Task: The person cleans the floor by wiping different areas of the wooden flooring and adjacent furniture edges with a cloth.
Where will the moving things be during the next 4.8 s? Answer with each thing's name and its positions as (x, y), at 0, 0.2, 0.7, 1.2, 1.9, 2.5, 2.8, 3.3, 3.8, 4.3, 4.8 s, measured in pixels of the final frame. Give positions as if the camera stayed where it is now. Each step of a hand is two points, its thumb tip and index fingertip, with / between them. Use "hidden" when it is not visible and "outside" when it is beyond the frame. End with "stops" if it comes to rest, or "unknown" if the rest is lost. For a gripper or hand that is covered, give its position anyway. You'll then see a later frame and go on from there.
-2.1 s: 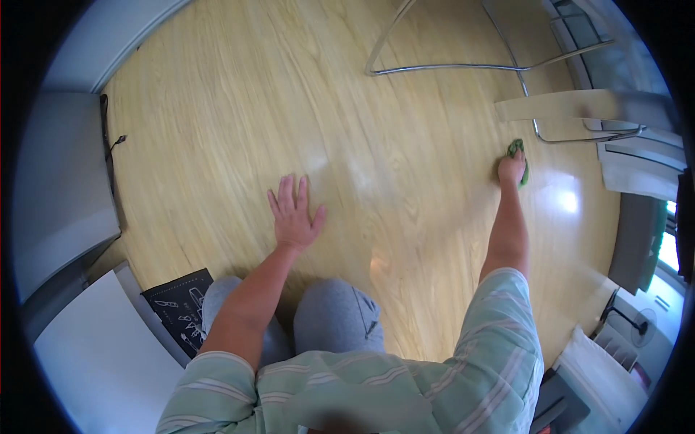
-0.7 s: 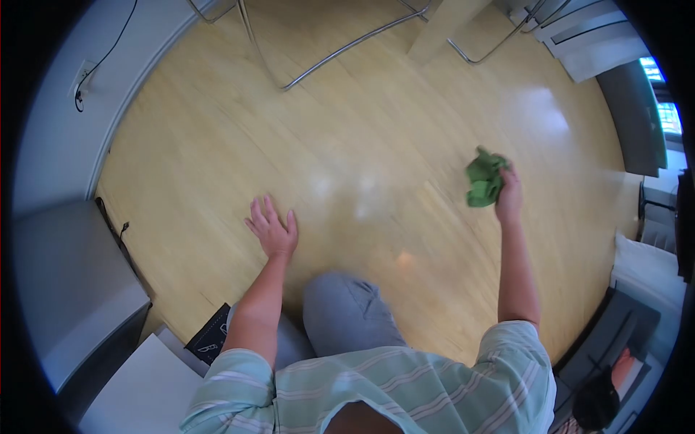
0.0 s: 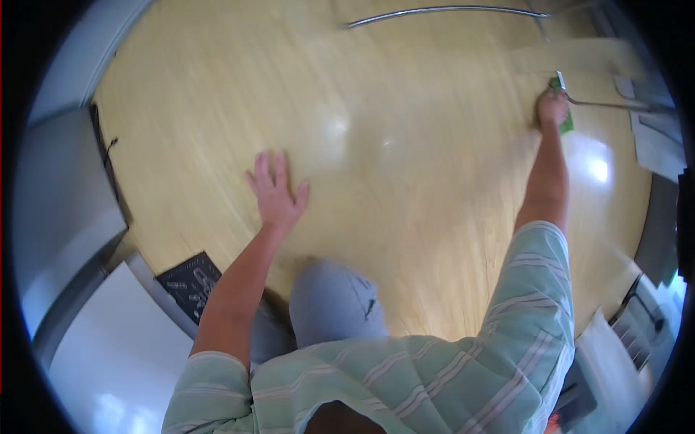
green cleaning cloth: (560, 106) (537, 124) (283, 188) (254, 205) (292, 305) (312, 326) (314, 319) (160, 306) (158, 293) (156, 289) (149, 289)
left hand: (306, 182)/(280, 153) (306, 185)/(282, 155) (227, 249)/(201, 238) (221, 312)/(206, 312) (237, 328)/(218, 328) unknown
right hand: (548, 86)/(559, 86) (523, 110)/(537, 102) (260, 199)/(265, 169) (241, 208)/(238, 184) (288, 315)/(274, 303) (306, 332)/(293, 324) (310, 322)/(301, 313) (153, 305)/(154, 293) (155, 302)/(156, 290) (149, 295)/(150, 284) (145, 291)/(147, 280)

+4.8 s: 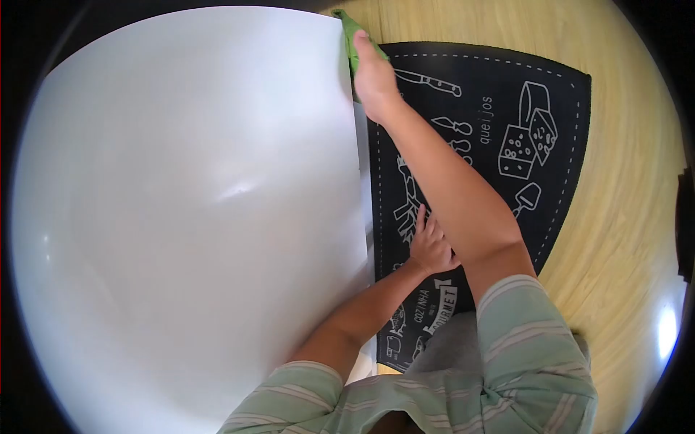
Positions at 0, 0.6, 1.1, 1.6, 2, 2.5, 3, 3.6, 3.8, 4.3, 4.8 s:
green cleaning cloth: (358, 50) (365, 58) (358, 83) (373, 255) (491, 321) (601, 402) (576, 284) (604, 179) (572, 270) (563, 301) (563, 301)
left hand: (462, 248)/(461, 220) (465, 250)/(463, 219) (466, 250)/(463, 218) (464, 243)/(463, 211) (471, 257)/(457, 234) (468, 289)/(439, 273) (491, 267)/(463, 248) (490, 268)/(464, 247) (490, 267)/(464, 249) (491, 263)/(465, 244) (491, 260)/(469, 244)
right hand: (362, 34)/(355, 40) (359, 51)/(355, 58) (366, 67)/(336, 83) (368, 226)/(352, 227) (556, 339)/(525, 319) (589, 432)/(599, 407) (557, 299)/(571, 273) (584, 180)/(600, 146) (549, 281)/(559, 255) (524, 279)/(523, 274) (665, 318)/(664, 319)

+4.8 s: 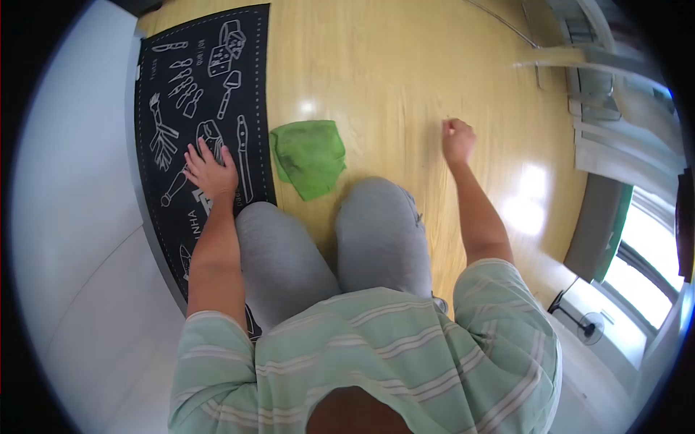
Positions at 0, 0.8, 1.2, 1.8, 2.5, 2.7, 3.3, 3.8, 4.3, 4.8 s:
left hand: (223, 147)/(200, 137) (266, 151)/(237, 133) (336, 171)/(295, 139) (357, 177)/(299, 139) (356, 177)/(300, 139) unknown
right hand: (446, 122)/(447, 125) (389, 109)/(384, 98) (486, 145)/(494, 145) (458, 121)/(461, 114) (448, 121)/(449, 113) (461, 119)/(462, 116) (462, 119)/(458, 108) (458, 131)/(450, 118) (454, 124)/(455, 108) (428, 169)/(420, 151)

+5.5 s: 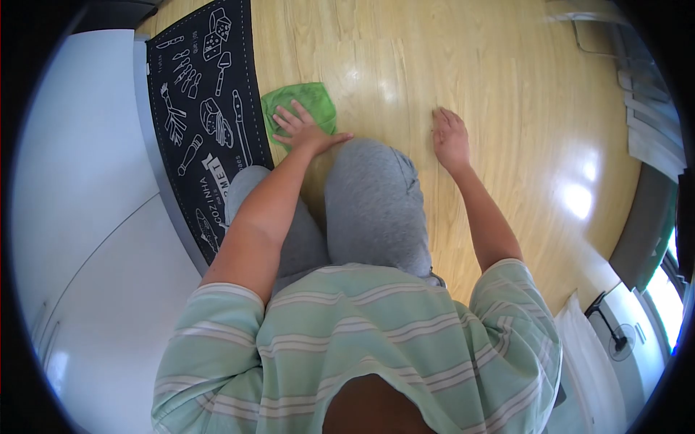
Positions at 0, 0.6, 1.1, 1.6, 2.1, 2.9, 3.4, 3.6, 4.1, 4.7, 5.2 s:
green cleaning cloth: (299, 113) (299, 113) (299, 112) (302, 113) (298, 115) (304, 116) (305, 114) (302, 118) (295, 108) outside (523, 54)
right hand: (440, 129)/(436, 113) (449, 133)/(453, 116) (444, 165)/(437, 156) (425, 160)/(422, 143) (477, 238)/(479, 228) (461, 202)/(467, 189) (475, 227)/(479, 218) (484, 196)/(490, 187) (276, 124)/(277, 99) outside (509, 33)/(525, 42)

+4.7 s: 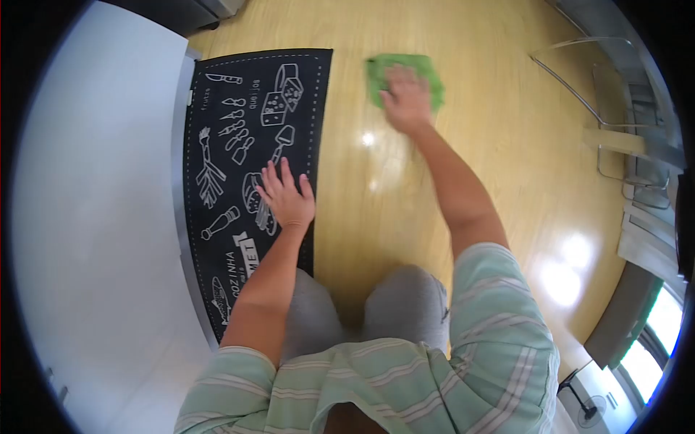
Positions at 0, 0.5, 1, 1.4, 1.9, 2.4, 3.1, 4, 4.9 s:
green cleaning cloth: (405, 81) (552, 188) (395, 52) (569, 183) (395, 47) (542, 213) (527, 139) (553, 213) (533, 326)
left hand: (302, 177)/(283, 159) (302, 177)/(284, 158) (301, 176)/(283, 158) (302, 176)/(284, 158) (300, 177)/(282, 158) (352, 180)/(335, 159) (473, 214)/(477, 187) stops
right hand: (383, 92)/(390, 68) (547, 166)/(557, 174) (379, 65)/(377, 48) (565, 166)/(573, 171) (372, 52)/(378, 33) (527, 214)/(538, 201) (515, 144)/(520, 129) (551, 201)/(558, 200) (541, 314)/(532, 319)

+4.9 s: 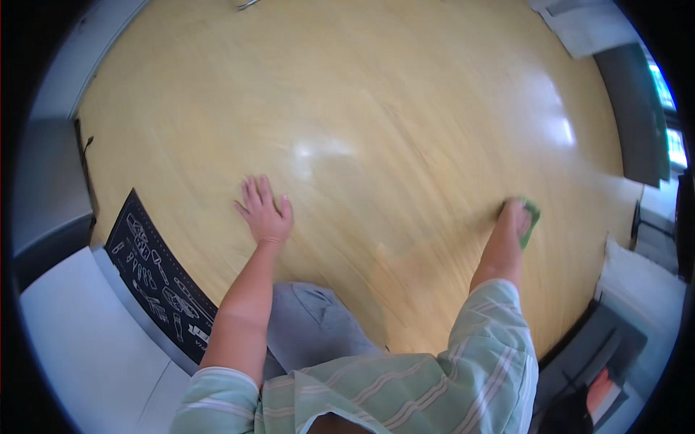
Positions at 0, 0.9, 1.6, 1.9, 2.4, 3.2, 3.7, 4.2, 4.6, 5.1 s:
green cleaning cloth: (525, 221) (423, 157) (191, 258) (178, 248) (242, 314) (185, 246) (391, 203) (469, 205) (242, 305) (458, 192)
left hand: (282, 196)/(261, 175) (274, 199)/(254, 180) (196, 313)/(180, 304) (198, 313)/(181, 305) (199, 312)/(181, 305) (200, 307)/(177, 302) (231, 320)/(210, 323) (302, 328)/(280, 325) (302, 333)/(271, 335) (304, 331)/(276, 330)
right hand: (523, 202)/(518, 214) (401, 163)/(418, 139) (197, 277)/(182, 260) (179, 261)/(167, 243) (245, 329)/(232, 314) (182, 267)/(170, 246) (376, 226)/(374, 197) (445, 200)/(465, 183) (247, 326)/(230, 311) (436, 190)/(454, 172)

